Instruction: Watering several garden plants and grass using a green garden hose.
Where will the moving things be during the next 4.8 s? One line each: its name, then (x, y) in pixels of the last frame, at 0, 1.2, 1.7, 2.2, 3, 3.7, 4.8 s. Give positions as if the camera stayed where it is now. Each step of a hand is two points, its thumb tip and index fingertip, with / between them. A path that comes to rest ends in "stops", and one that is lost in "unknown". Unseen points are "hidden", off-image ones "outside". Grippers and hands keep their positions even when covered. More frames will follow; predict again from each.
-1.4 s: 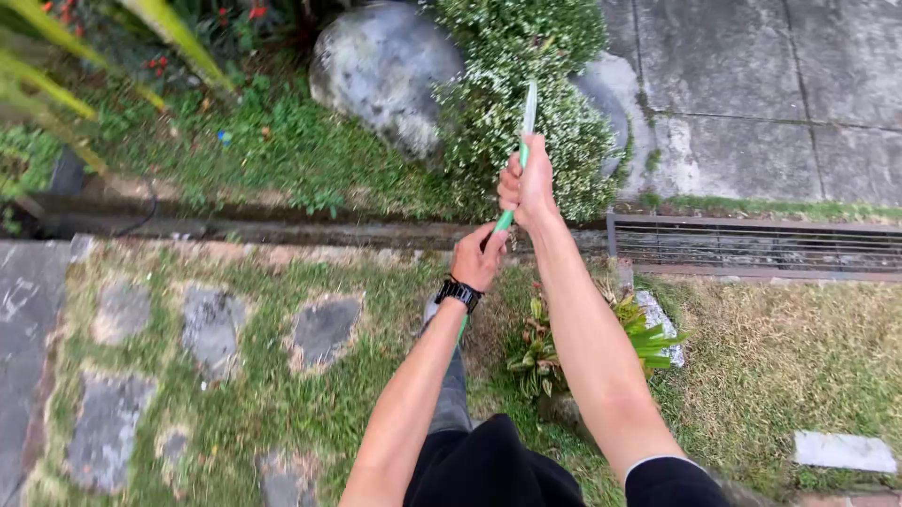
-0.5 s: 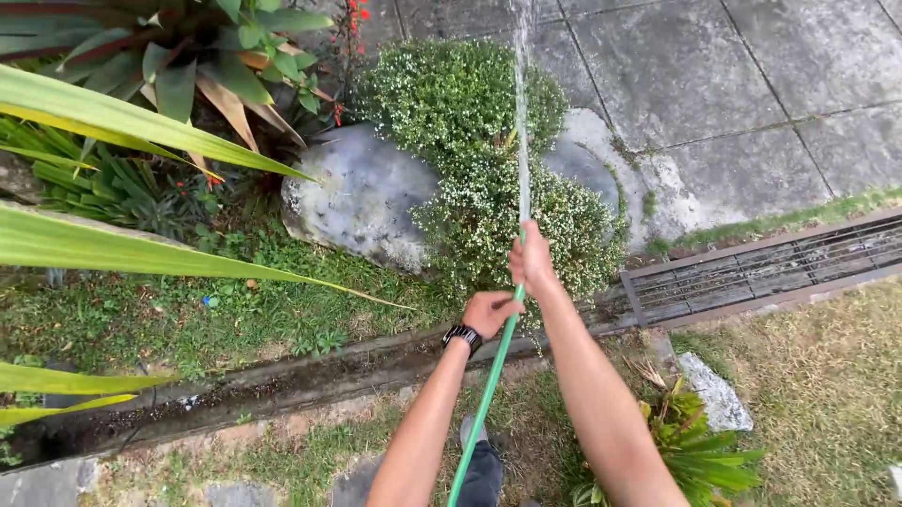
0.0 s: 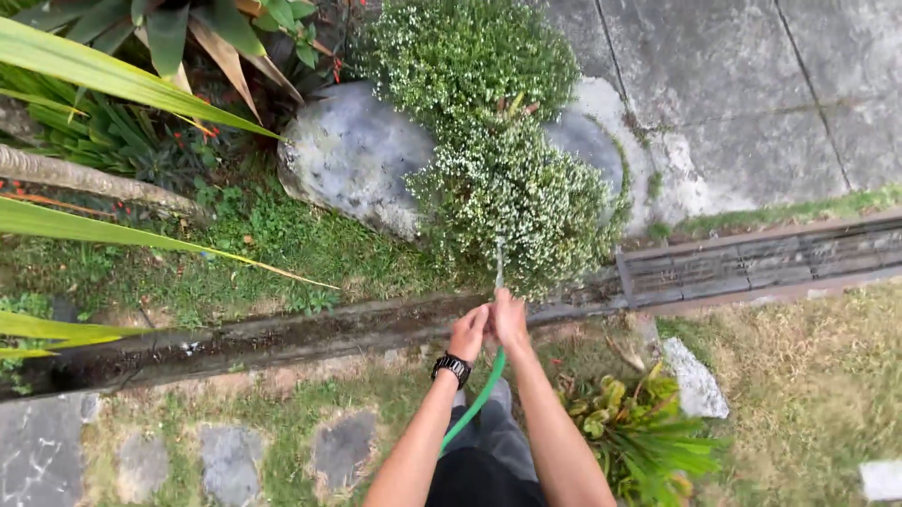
green garden hose: (493, 377) (513, 390) (470, 389) (475, 379) (486, 386) (488, 380) (472, 359)
left hand: (485, 310)/(491, 307) (505, 312)/(491, 293) (460, 311)/(451, 292) (464, 306)/(458, 286) (470, 312)/(466, 299) (478, 305)/(476, 293) (453, 269)/(448, 253)
right hand: (503, 287)/(495, 316) (497, 295)/(486, 323) (454, 295)/(446, 324) (471, 290)/(466, 314) (474, 306)/(477, 328) (478, 298)/(476, 318) (459, 261)/(455, 284)

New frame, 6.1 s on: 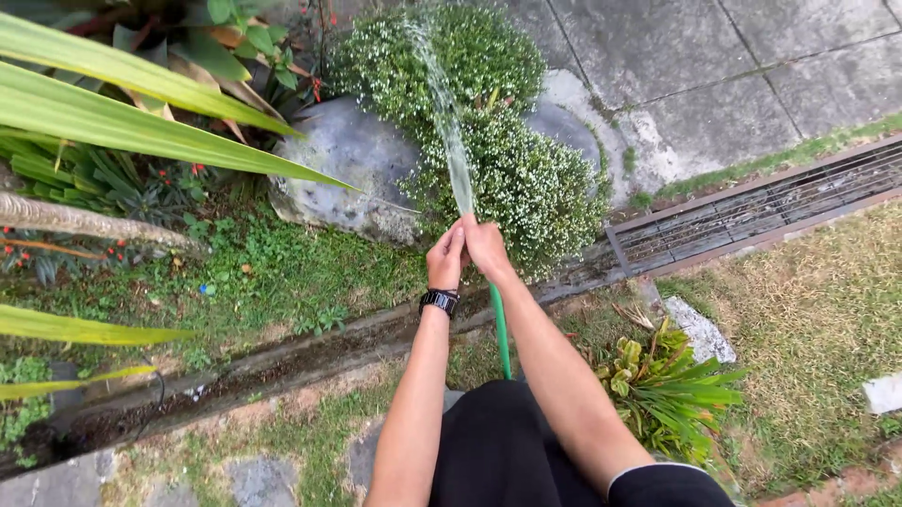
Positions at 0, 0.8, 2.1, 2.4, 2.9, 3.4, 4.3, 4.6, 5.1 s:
green garden hose: (500, 321) (505, 323) (535, 291) (558, 269) (575, 223) (567, 180) (532, 251) (541, 269) (577, 290)
left hand: (459, 229)/(464, 218) (472, 232)/(474, 222) (511, 200)/(496, 191) (515, 183)/(501, 171) (524, 185)/(509, 174) (572, 187)/(576, 199) (489, 173)/(492, 177) (497, 194)/(498, 193) (544, 223)/(532, 217)
right hand: (468, 214)/(466, 243) (478, 225)/(472, 257) (502, 190)/(494, 220) (538, 135)/(537, 171) (552, 64)/(555, 97) (554, 28)/(560, 62) (504, 161)/(496, 182) (496, 188)/(500, 213) (535, 216)/(531, 239)

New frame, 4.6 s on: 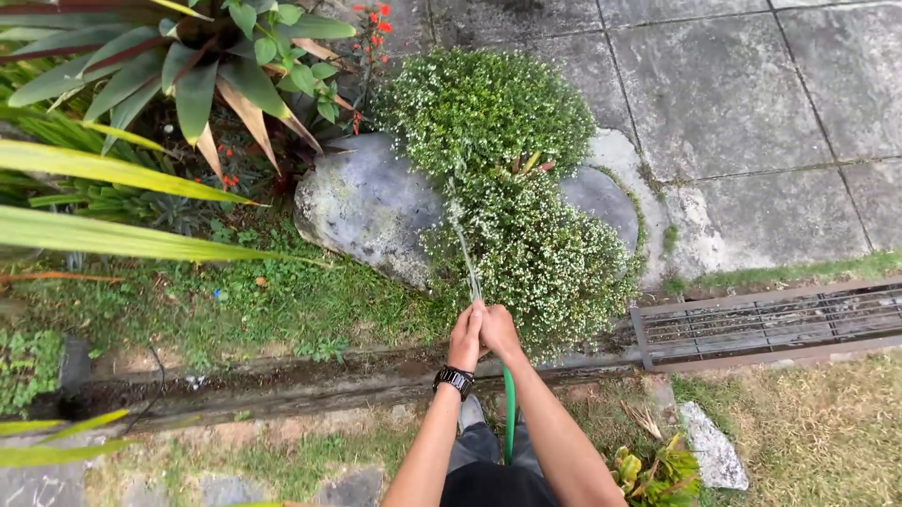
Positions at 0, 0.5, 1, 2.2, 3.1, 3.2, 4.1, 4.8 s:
green garden hose: (509, 401) (541, 436) (557, 454) (517, 450) (520, 440) (517, 438) (509, 427) (512, 424)
left hand: (474, 311)/(480, 303) (517, 356)/(509, 339) (525, 367)/(518, 350) (495, 364)/(496, 352) (513, 351)/(516, 341) (509, 347)/(510, 339) (500, 339)/(505, 329) (494, 337)/(496, 327)
right hand: (477, 300)/(480, 322) (511, 342)/(506, 361) (521, 353)/(515, 376) (492, 354)/(485, 373) (514, 342)/(502, 361) (510, 338)/(498, 356) (507, 325)/(499, 346) (518, 324)/(508, 353)

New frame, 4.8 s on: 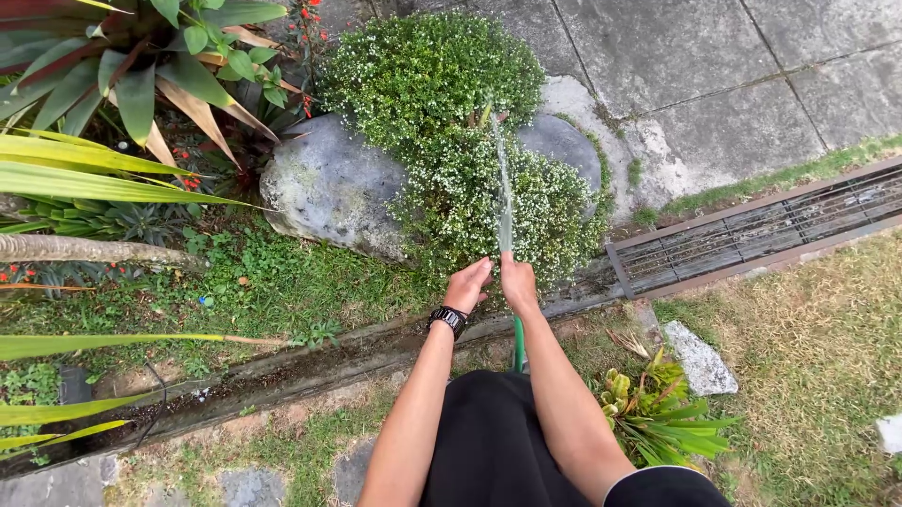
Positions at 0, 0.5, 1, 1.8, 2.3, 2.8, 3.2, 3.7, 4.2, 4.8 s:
green garden hose: (519, 341) (510, 350) (504, 351) (509, 354) (520, 354) (533, 358) (532, 361) (528, 355) (524, 347) (532, 352)
left hand: (486, 262)/(487, 257) (474, 266)/(476, 258) (459, 278)/(456, 270) (459, 288)/(450, 275) (480, 283)/(474, 270) (508, 279)/(505, 265) (505, 280)/(501, 267) (492, 272)/(488, 258) (488, 266)/(481, 254) (494, 278)/(484, 265)
right hand: (506, 248)/(503, 280) (475, 268)/(474, 287) (454, 276)/(453, 296) (452, 281)/(456, 304) (475, 275)/(475, 298) (504, 271)/(503, 291) (502, 271)/(497, 293) (490, 262)/(489, 286) (487, 252)/(486, 276) (494, 265)/(499, 288)

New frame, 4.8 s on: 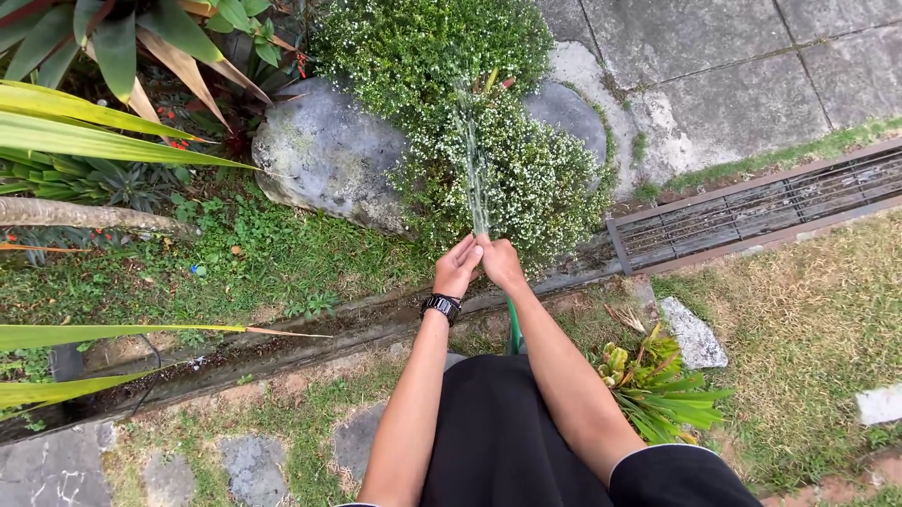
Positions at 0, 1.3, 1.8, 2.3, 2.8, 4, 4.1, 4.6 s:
green garden hose: (513, 324) (509, 322) (512, 322) (513, 323) (515, 325) (493, 323) stops
left hand: (479, 248)/(471, 235) (489, 255)/(473, 233) (496, 258)/(480, 232) (480, 260)/(496, 227) (470, 261)/(482, 230) (454, 254)/(447, 237) (453, 253)/(446, 235) (445, 249)/(435, 232)
right hand: (480, 234)/(485, 259) (483, 232)/(485, 258) (490, 233)/(492, 258) (495, 235)/(490, 256) (492, 232)/(494, 262) (455, 238)/(460, 264) (454, 237)/(459, 264) (446, 236)/(452, 260)

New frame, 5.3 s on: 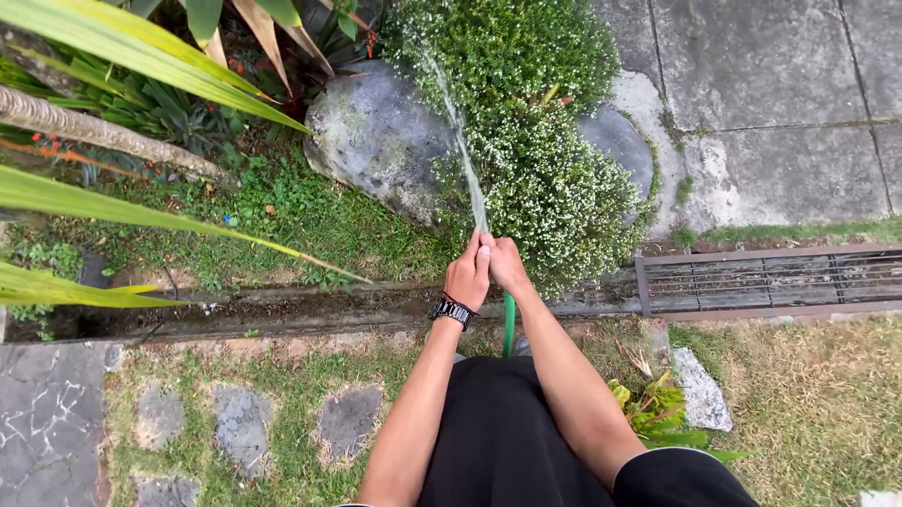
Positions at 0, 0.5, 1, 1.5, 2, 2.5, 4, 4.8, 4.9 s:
green garden hose: (509, 323) (514, 320) (533, 331) (563, 339) (571, 336) (565, 351) (448, 369) (547, 410) (558, 411)
left hand: (484, 248)/(476, 227) (491, 244)/(484, 224) (531, 258)/(515, 233) (576, 274)/(551, 236) (581, 272)/(553, 237) (583, 288)/(562, 252) (428, 312)/(405, 275) (538, 355)/(515, 318) (547, 356)/(523, 320)
right hand: (484, 233)/(484, 258) (493, 228)/(490, 254) (522, 232)/(513, 255) (557, 242)/(542, 265) (559, 240)/(545, 262) (563, 254)/(542, 274) (421, 275)/(423, 293) (551, 316)/(547, 345) (564, 318)/(561, 349)

